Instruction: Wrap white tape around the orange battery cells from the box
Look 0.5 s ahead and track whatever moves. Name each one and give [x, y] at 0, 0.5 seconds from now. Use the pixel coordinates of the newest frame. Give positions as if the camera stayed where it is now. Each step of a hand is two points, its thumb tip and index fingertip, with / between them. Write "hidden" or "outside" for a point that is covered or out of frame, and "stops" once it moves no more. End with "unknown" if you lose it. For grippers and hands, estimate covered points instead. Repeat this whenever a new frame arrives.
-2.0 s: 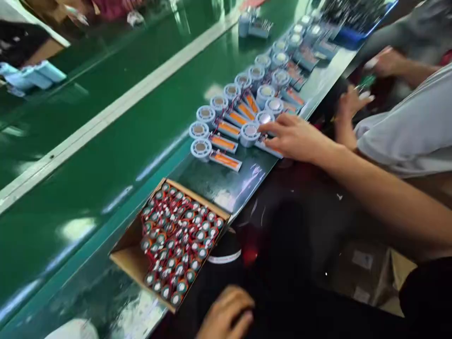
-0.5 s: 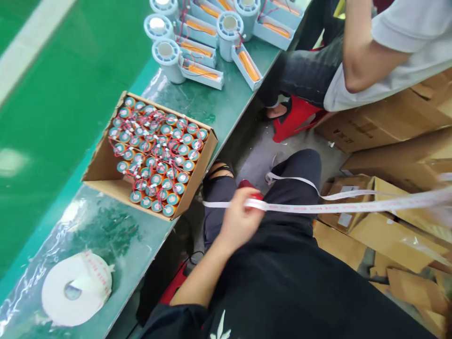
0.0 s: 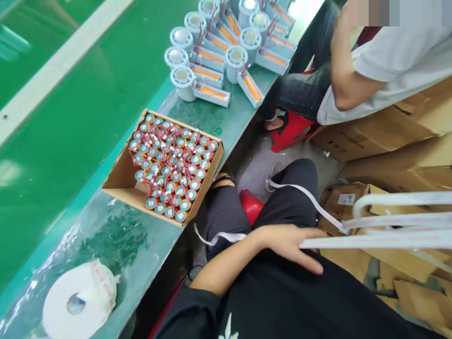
long white tape backing strip: [317, 194] [307, 185]
left hand: [327, 290]/[331, 246] [290, 193]/[282, 180]

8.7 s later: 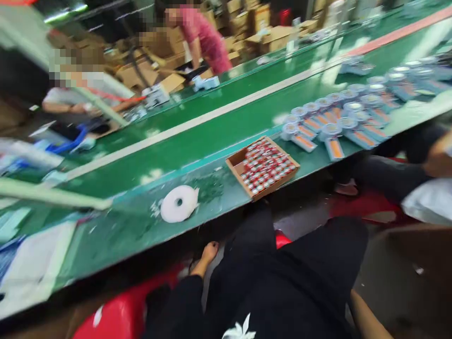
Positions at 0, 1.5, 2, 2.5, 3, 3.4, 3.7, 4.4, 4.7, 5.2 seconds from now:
red drink bottle: hidden hidden hidden [284, 205] [298, 207] [305, 210] [306, 209] [304, 212] [309, 214] [312, 214]

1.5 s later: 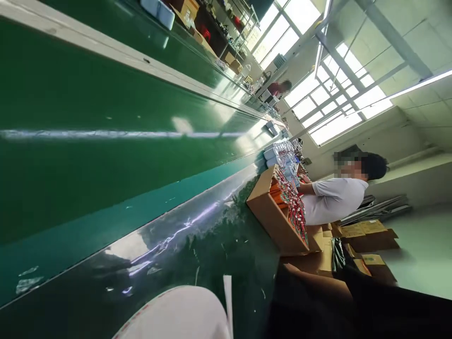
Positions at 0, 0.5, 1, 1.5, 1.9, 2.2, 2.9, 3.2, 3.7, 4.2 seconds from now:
red drink bottle: hidden hidden [277, 242] [274, 239] [292, 242] [294, 240] [298, 244] [312, 246] [319, 246] [324, 247]

